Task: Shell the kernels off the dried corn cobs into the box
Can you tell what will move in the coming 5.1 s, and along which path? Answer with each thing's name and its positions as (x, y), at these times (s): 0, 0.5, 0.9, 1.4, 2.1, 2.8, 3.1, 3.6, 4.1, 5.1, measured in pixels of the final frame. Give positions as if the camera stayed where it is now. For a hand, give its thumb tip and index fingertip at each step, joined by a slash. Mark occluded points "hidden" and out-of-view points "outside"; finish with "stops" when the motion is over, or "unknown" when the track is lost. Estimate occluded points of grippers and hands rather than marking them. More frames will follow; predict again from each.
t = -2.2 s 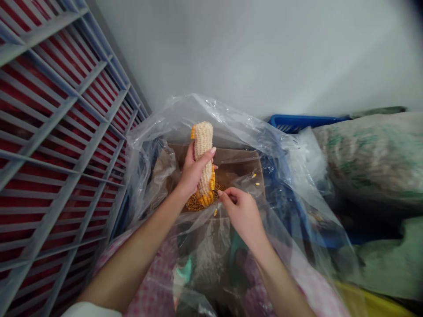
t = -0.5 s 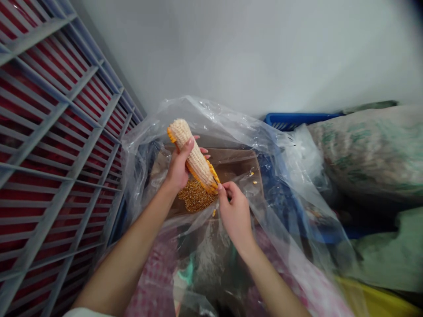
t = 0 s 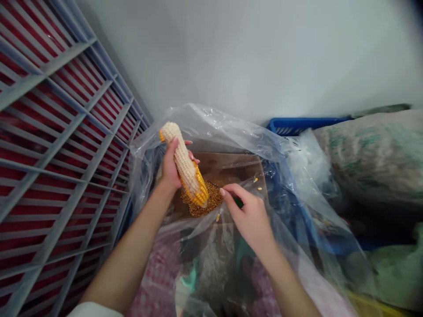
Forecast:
partly shelled corn cob: (185, 165) (187, 171) (193, 176) (197, 180) (203, 188) (188, 173) (195, 180) (200, 186) (191, 179) (195, 185)
small green-handled screwdriver: (233, 197) (225, 202) (214, 197) (221, 203) (215, 191) (228, 207) (224, 206) (222, 203) (231, 203) (221, 206)
left hand: (178, 138)/(191, 145) (177, 138)/(195, 147) (185, 145)/(198, 155) (192, 146)/(201, 159) (197, 154)/(207, 165) (178, 143)/(191, 154) (188, 149)/(198, 160) (193, 157)/(201, 166) (182, 145)/(196, 155) (184, 153)/(196, 163)
right hand: (225, 193)/(220, 196) (218, 196)/(212, 197) (217, 203)/(211, 201) (217, 201)/(212, 201) (217, 194)/(221, 212) (218, 199)/(226, 217) (217, 200)/(222, 216) (217, 201)/(221, 216) (221, 196)/(228, 217) (215, 201)/(217, 218)

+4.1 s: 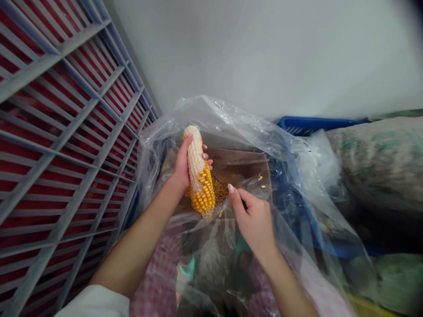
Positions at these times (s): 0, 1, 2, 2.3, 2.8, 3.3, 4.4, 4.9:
partly shelled corn cob: (198, 172) (202, 178) (203, 178) (207, 181) (197, 170) (199, 177) (193, 167) (199, 176)
small green-handled screwdriver: (239, 198) (228, 200) (230, 200) (227, 193) (242, 201) (235, 204) (238, 195) (234, 201)
left hand: (192, 136)/(205, 148) (193, 146)/(205, 156) (191, 142)/(204, 154) (192, 149)/(206, 157) (178, 137)/(199, 147) (184, 140)/(199, 152) (180, 132)/(197, 148) (192, 139)/(205, 155)
right hand: (230, 190)/(235, 211) (223, 195)/(224, 212) (226, 195)/(231, 213) (228, 192)/(233, 213) (230, 194)/(243, 214) (226, 197)/(232, 218) (225, 189)/(234, 210) (224, 194)/(233, 216)

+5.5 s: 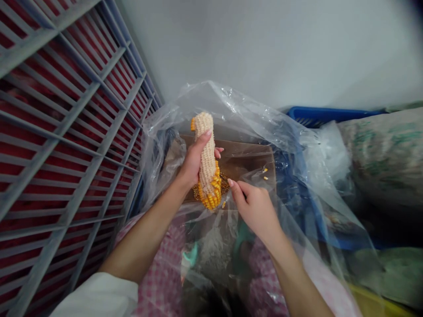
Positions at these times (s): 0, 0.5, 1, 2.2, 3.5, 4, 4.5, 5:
partly shelled corn cob: (207, 161) (198, 157) (202, 160) (205, 157) (223, 169) (210, 150) (245, 198) (244, 170)
small green-handled screwdriver: (237, 188) (236, 173) (242, 187) (231, 176) (232, 184) (240, 183) (250, 182) (262, 181)
left hand: (208, 131)/(215, 146) (193, 121)/(207, 137) (201, 126)/(213, 143) (203, 127)/(213, 140) (237, 157)/(235, 168) (210, 134)/(219, 138) (244, 197)/(263, 185) (256, 176)/(247, 161)
right hand: (231, 183)/(236, 203) (234, 174)/(240, 196) (230, 180)/(240, 202) (229, 175)/(233, 196) (234, 184)/(235, 196) (244, 170)/(239, 188) unknown

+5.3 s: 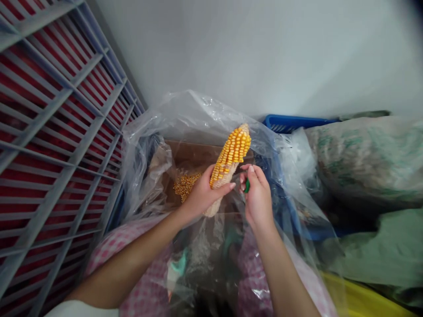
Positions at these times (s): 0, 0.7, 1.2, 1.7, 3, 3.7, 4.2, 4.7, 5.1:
partly shelled corn cob: (227, 169) (202, 168) (198, 166) (198, 166) (200, 165) (203, 160) (214, 159) (217, 165) (217, 168)
small green-handled screwdriver: (247, 183) (244, 178) (241, 174) (241, 174) (237, 179) (240, 177) (231, 175) (239, 174) (245, 183)
left hand: (236, 184)/(228, 169) (204, 167)/(219, 164) (198, 162)/(215, 160) (198, 164)/(216, 160) (201, 169)/(218, 162) (213, 167)/(216, 161) (216, 174)/(211, 162) (218, 180)/(212, 171) (214, 181)/(210, 172)
right hand: (250, 165)/(242, 169) (244, 168)/(233, 169) (232, 181)/(226, 174) (231, 179)/(227, 175) (223, 184)/(221, 184) (235, 173)/(229, 164) (233, 173)/(230, 180) (241, 169)/(238, 180) (240, 171)/(243, 182)

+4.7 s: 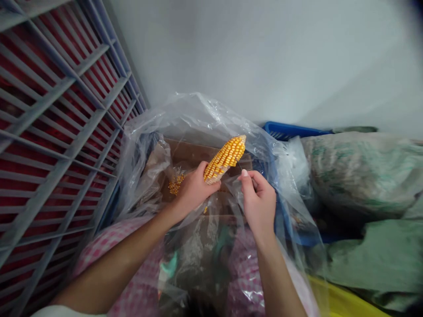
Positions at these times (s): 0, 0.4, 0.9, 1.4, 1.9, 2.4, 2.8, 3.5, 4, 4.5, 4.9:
partly shelled corn cob: (218, 167) (217, 170) (215, 178) (217, 169) (215, 179) (211, 186) (206, 182) (215, 180) (206, 184) (203, 174) (208, 176)
small green-handled screwdriver: (241, 178) (246, 187) (237, 183) (239, 179) (229, 174) (231, 167) (237, 166) (238, 181) (230, 165) (243, 177) (243, 177)
left hand: (218, 182)/(213, 173) (214, 183)/(210, 174) (214, 189)/(210, 181) (226, 178)/(214, 165) (228, 175)/(221, 169) (222, 172)/(221, 177) (213, 159)/(222, 181) (227, 177)/(219, 172) (217, 166)/(218, 180) (212, 157)/(214, 169) (217, 164)/(219, 167)
right hand: (243, 173)/(239, 184) (241, 175)/(244, 186) (235, 177)/(238, 184) (238, 165)/(236, 180) (232, 166)/(231, 184) (231, 169)/(227, 183) (241, 164)/(237, 181) (234, 166)/(237, 184) (231, 167)/(233, 183) (242, 161)/(241, 181) (240, 161)/(241, 180)

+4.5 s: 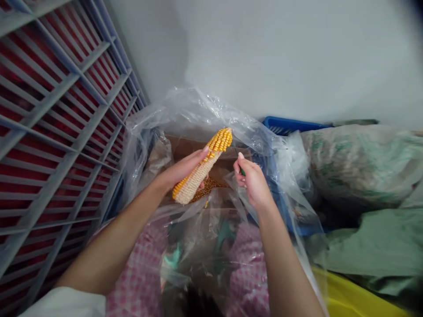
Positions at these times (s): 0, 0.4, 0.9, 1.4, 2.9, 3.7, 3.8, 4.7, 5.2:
partly shelled corn cob: (202, 166) (207, 168) (211, 171) (208, 178) (201, 175) (215, 172) (216, 177) (216, 179) (212, 187)
small green-handled screwdriver: (241, 168) (241, 168) (230, 163) (234, 156) (227, 159) (235, 157) (233, 162) (234, 164) (242, 158)
left hand: (210, 149)/(213, 162) (215, 156)/(217, 160) (222, 167)/(216, 165) (218, 162)/(221, 172) (212, 157)/(216, 174) (224, 163)/(223, 166) (227, 167)/(226, 169) (228, 172)/(222, 173) (224, 170)/(224, 185)
right hand: (239, 153)/(239, 172) (238, 153)/(238, 171) (233, 154)/(231, 172) (238, 155)/(232, 171) (227, 163)/(227, 172) (238, 158)/(232, 174) (236, 160)/(230, 177) (237, 163)/(228, 181) (238, 162)/(234, 176)

